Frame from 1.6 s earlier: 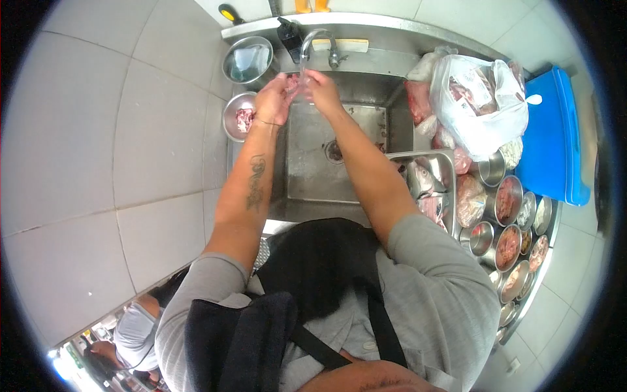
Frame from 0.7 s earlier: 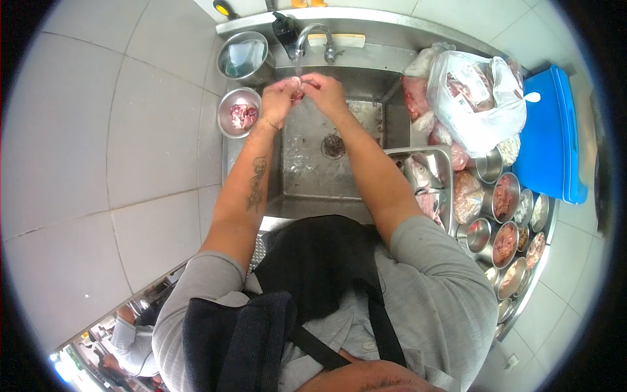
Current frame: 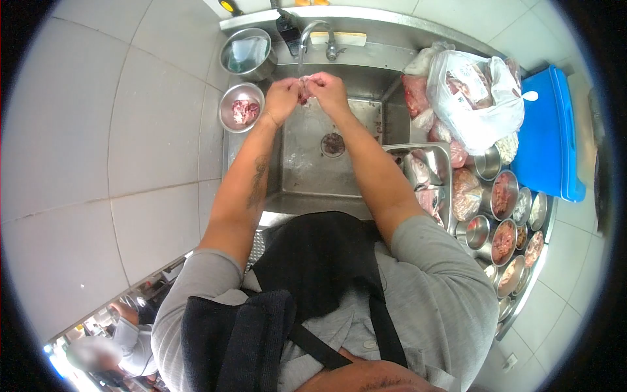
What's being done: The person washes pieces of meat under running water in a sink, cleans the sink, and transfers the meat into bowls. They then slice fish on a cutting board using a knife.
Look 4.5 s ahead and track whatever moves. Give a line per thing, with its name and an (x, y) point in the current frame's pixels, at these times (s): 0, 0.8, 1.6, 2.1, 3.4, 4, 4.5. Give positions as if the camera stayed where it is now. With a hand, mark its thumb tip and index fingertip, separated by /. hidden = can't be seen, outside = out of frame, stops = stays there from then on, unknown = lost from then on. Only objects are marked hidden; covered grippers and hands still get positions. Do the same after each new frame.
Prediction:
left hand: (301, 84)/(306, 94) (296, 83)/(304, 85) (302, 87)/(302, 92) (300, 85)/(303, 90) (302, 74)/(308, 82) (296, 74)/(302, 78) (307, 72)/(311, 74)

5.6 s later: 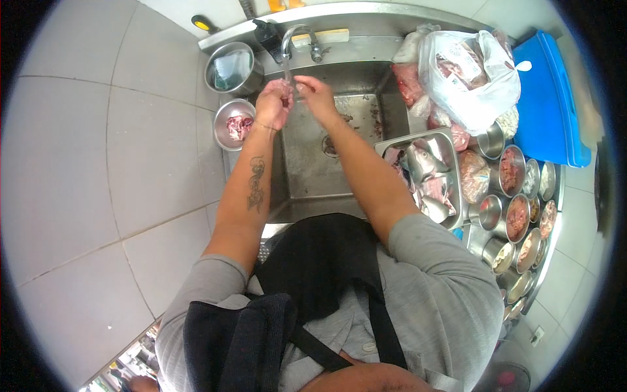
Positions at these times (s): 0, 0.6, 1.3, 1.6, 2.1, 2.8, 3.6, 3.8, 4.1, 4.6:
pink raw meat piece: (286, 95) (292, 93) (288, 92) (288, 91) (285, 93) (241, 125) hidden hidden hidden hidden
pink and white raw meat piece: hidden hidden hidden hidden hidden (309, 109) (260, 112) (279, 104) (291, 100) (291, 95)
left hand: (283, 87)/(283, 83) (286, 85)/(288, 82) (283, 82)/(285, 80) (281, 82)/(280, 82) (277, 87)/(282, 88) (236, 123)/(237, 118) (255, 108)/(258, 107) (277, 101)/(278, 101) (287, 95)/(289, 97) (286, 89)/(291, 94)
right hand: (299, 85)/(296, 85) (295, 96)/(303, 92) (298, 82)/(292, 80) (295, 88)/(293, 77) (288, 96)/(285, 88) (310, 104)/(309, 109) (260, 105)/(257, 99) (278, 97)/(279, 93) (291, 92)/(291, 91) (293, 90)/(290, 86)

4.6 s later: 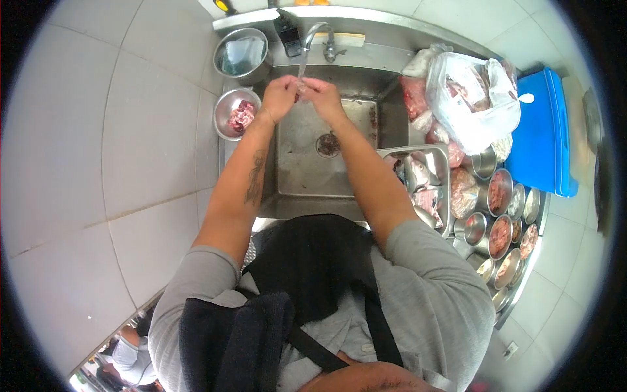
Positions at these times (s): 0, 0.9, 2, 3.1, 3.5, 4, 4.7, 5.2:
pink and white raw meat piece: (301, 90) (301, 95) (295, 94) (301, 92) (295, 94) (293, 98) (305, 88) (314, 89)
left hand: (298, 84)/(301, 89) (301, 89)/(306, 93) (293, 86)/(296, 84) (290, 83)/(298, 83) (299, 76)/(310, 79) (293, 82)/(302, 88) (299, 84)/(306, 82) (298, 104)/(297, 102)

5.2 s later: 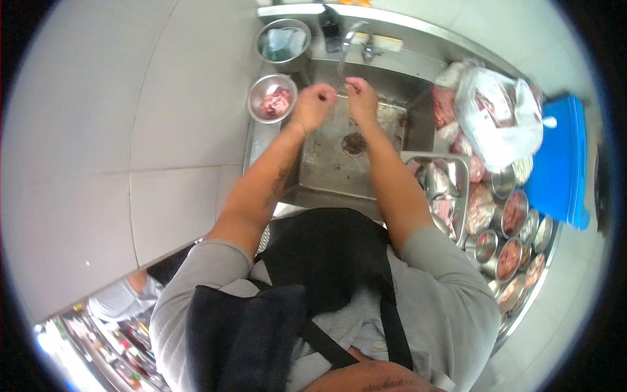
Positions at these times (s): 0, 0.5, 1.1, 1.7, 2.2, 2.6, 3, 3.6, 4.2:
pink and white raw meat piece: (350, 84) (268, 104) (267, 85) (262, 92) (261, 96) (263, 94) (268, 96) (275, 95) (269, 96)
left hand: (333, 95)/(332, 94) (291, 143)/(288, 140) (256, 108)/(254, 103) (255, 94)/(260, 90) (254, 98)/(256, 91) (258, 97)/(258, 93) (256, 93)/(258, 90) (267, 92)/(272, 88) (261, 95)/(264, 92)
right hand: (347, 86)/(347, 80) (276, 101)/(274, 96) (266, 82)/(270, 80) (273, 85)/(269, 84) (267, 94)/(263, 85) (270, 92)/(267, 82) (273, 94)/(270, 90) (276, 84)/(271, 86) (275, 90)/(272, 94)

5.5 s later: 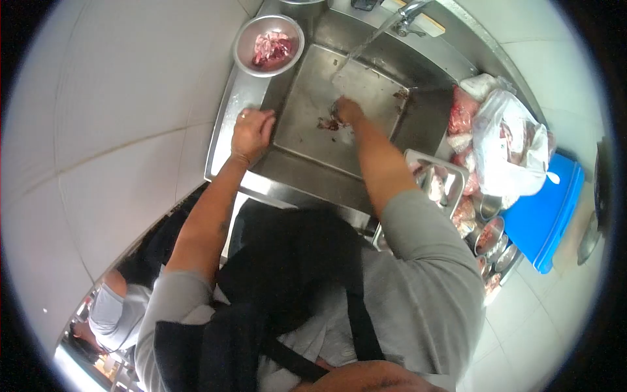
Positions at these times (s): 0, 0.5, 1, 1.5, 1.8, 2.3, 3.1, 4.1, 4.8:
dark red raw meat piece: hidden (328, 111) (348, 77) (374, 60) (372, 56) (374, 48) (380, 43) (369, 57) (363, 56)
left hand: (270, 116)/(271, 112) (276, 124)/(273, 113) (325, 69)/(331, 69) (367, 52)/(371, 55) (370, 44)/(371, 42) (375, 38)/(375, 33) (380, 40)/(385, 40) (365, 45)/(365, 42) (360, 52)/(363, 59)
right hand: (338, 111)/(338, 107) (325, 99)/(327, 100) (352, 63)/(349, 66) (378, 51)/(377, 46) (384, 56)/(382, 54) (371, 55)/(375, 46) (389, 63)/(404, 49) (380, 52)/(380, 42) (390, 54)/(389, 51)

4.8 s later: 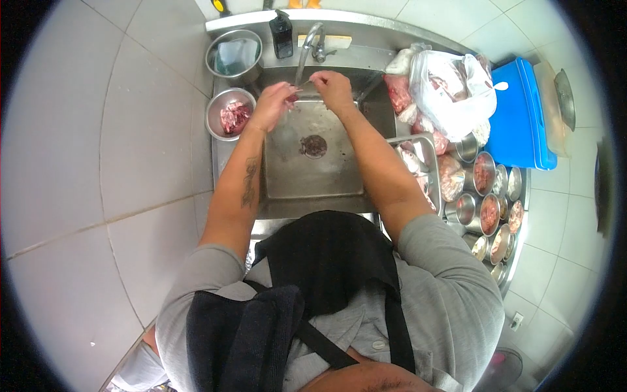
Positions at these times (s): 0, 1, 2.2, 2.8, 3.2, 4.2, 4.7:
left hand: (292, 89)/(297, 93) (296, 78)/(302, 77) (301, 91)/(299, 93) (294, 80)/(297, 74) (290, 81)/(293, 81) (293, 80)/(298, 83) (290, 82)/(290, 85)
right hand: (314, 80)/(313, 78) (302, 85)/(304, 81) (320, 82)/(320, 79) (301, 83)/(301, 75) (299, 82)/(300, 78) (309, 79)/(306, 75) (297, 86)/(299, 84)

